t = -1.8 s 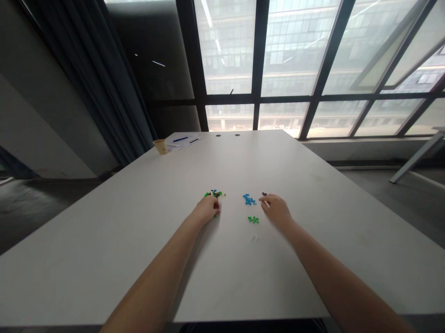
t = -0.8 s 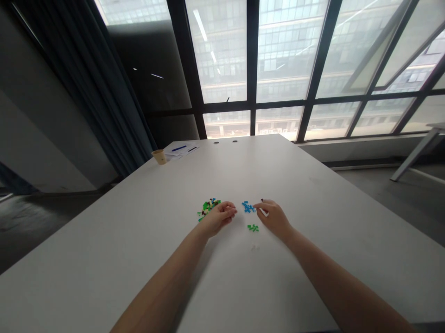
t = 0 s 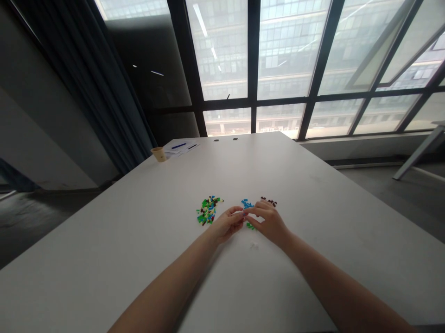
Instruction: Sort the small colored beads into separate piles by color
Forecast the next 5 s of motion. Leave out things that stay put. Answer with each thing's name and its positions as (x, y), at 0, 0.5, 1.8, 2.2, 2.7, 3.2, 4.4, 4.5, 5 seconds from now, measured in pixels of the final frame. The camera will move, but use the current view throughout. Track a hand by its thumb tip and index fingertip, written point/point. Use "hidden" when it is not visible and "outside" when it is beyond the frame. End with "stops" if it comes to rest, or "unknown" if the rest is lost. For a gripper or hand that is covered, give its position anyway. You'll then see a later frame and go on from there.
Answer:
blue bead: (245, 212) (244, 212) (255, 208) (254, 207) (254, 207) hidden hidden hidden hidden
red bead: hidden hidden hidden hidden hidden (235, 210) (290, 199) stops
left hand: (245, 214)/(243, 211) (242, 210)/(240, 208) (214, 219)/(219, 215) (214, 210)/(220, 210) (216, 208)/(221, 207) (239, 215)/(236, 206) (215, 215)/(216, 210) stops
right hand: (247, 216)/(244, 214) (249, 214)/(245, 213) (263, 208)/(256, 208) (263, 208)/(255, 207) (264, 209)/(255, 207) (256, 210)/(249, 208) (293, 198)/(290, 199) (291, 199)/(289, 200) (292, 193)/(290, 192)

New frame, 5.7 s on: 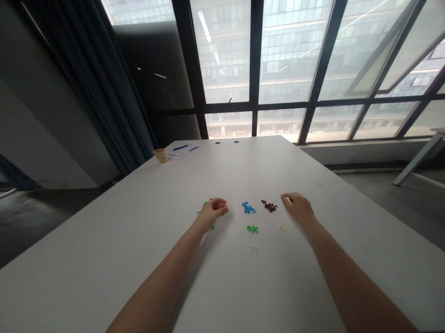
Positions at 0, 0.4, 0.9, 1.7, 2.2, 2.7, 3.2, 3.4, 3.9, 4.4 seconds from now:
pale yellow bead: hidden (244, 213) (246, 216) (283, 222) (286, 226) hidden hidden hidden hidden hidden
dark brown bead: hidden hidden hidden hidden hidden (214, 225) (226, 222) (232, 221) (247, 217) (248, 220)
left hand: (229, 208)/(226, 204) (245, 215)/(240, 208) (247, 216)/(244, 207) (220, 221)/(218, 218) (215, 222)/(217, 221) (211, 226)/(213, 225) (217, 220)/(220, 221) (240, 221)/(239, 221) (246, 217)/(247, 218) (249, 220)/(247, 226)
right hand: (284, 197)/(281, 198) (253, 214)/(248, 212) (250, 217)/(247, 215) (285, 220)/(283, 221) (290, 226)/(287, 225) (286, 220)/(286, 221) (284, 216)/(284, 217) (276, 210)/(277, 212) (253, 220)/(247, 216) (253, 222)/(247, 218)

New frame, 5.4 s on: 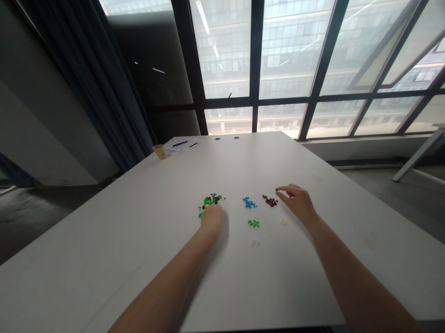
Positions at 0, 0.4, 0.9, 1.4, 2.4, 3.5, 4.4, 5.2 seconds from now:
dark brown bead: (277, 191) (278, 202) hidden hidden hidden hidden hidden hidden
green bead: hidden hidden hidden (240, 202) (250, 209) (258, 206) (261, 222) hidden
left hand: (219, 213)/(220, 213) (215, 216)/(217, 215) (216, 214)/(221, 216) (239, 207)/(241, 202) (242, 212)/(239, 207) (214, 217)/(219, 217) (237, 214)/(242, 204) (247, 213)/(242, 193)
right hand: (277, 195)/(275, 193) (281, 204)/(279, 202) (283, 199)/(282, 200) (262, 203)/(259, 204) (253, 210)/(250, 212) (261, 207)/(259, 208) (261, 222)/(260, 222) (251, 214)/(247, 210)

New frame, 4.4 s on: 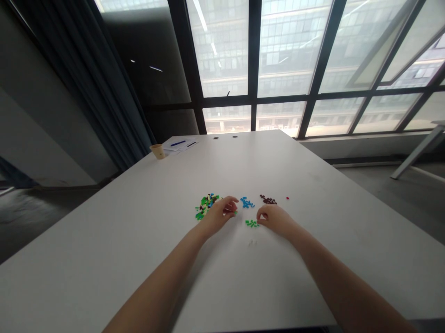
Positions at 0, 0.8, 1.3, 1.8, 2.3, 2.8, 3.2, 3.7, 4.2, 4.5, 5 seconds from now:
green bead: hidden (244, 213) (245, 211) (253, 205) (258, 221) (258, 224) (258, 224) (258, 224) hidden hidden hidden
blue bead: hidden hidden hidden hidden hidden hidden hidden hidden (243, 210) (245, 210) (254, 204)
left hand: (234, 215)/(238, 205) (243, 213)/(239, 193) (243, 211)/(238, 194) (223, 216)/(222, 211) (216, 209)/(218, 211) (214, 208)/(217, 211) (215, 209)/(218, 210) (233, 206)/(236, 202) (242, 212)/(243, 208) (242, 212)/(241, 206) (219, 212)/(222, 214)
right hand: (259, 221)/(257, 222) (247, 214)/(244, 210) (248, 211)/(244, 210) (255, 205)/(252, 203) (262, 218)/(258, 219) (261, 219)/(259, 219) (260, 218)/(258, 219) (255, 216)/(252, 215) (247, 213)/(245, 212) (249, 211)/(246, 212) (258, 205)/(254, 205)

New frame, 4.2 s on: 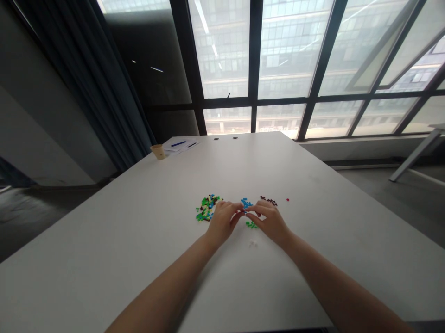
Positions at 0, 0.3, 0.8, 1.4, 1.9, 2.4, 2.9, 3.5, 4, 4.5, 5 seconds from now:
blue bead: (244, 211) (246, 211) (255, 205) (254, 203) (252, 209) hidden hidden hidden hidden hidden hidden
green bead: hidden hidden hidden hidden hidden hidden (239, 206) (246, 209) (256, 204) (256, 206) (257, 220)
left hand: (243, 214)/(244, 210) (243, 213)/(242, 208) (219, 213)/(222, 215) (217, 212)/(221, 215) (218, 212)/(223, 214) (221, 209)/(229, 207) (238, 210)/(240, 205) (237, 209)/(239, 206) (216, 210)/(220, 211) (214, 210)/(218, 213) (212, 211)/(216, 213)
right hand: (247, 214)/(245, 213) (249, 212)/(247, 213) (259, 207)/(255, 207) (258, 204)/(255, 205) (254, 209)/(253, 210) (255, 204)/(254, 206) (245, 214)/(243, 210) (249, 210)/(247, 211) (260, 206)/(258, 207) (259, 207)/(256, 209) (260, 220)/(257, 222)

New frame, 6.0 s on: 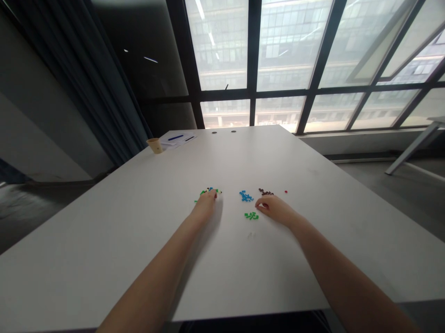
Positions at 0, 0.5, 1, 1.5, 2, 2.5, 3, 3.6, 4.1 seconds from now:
pale yellow bead: hidden (238, 202) (242, 206) (275, 203) (281, 211) hidden hidden hidden hidden
left hand: (215, 200)/(219, 200) (240, 204)/(234, 201) (242, 207)/(239, 206) (214, 209)/(217, 209) (212, 209)/(218, 210) (212, 207)/(218, 208) (222, 204)/(223, 201) (238, 203)/(235, 199) (240, 203)/(237, 201)
right hand: (260, 207)/(256, 210) (249, 206)/(244, 203) (247, 206)/(244, 208) (278, 203)/(275, 205) (285, 210)/(283, 211) (281, 204)/(281, 206) (270, 202)/(270, 204) (245, 206)/(241, 204) (244, 206)/(240, 204)

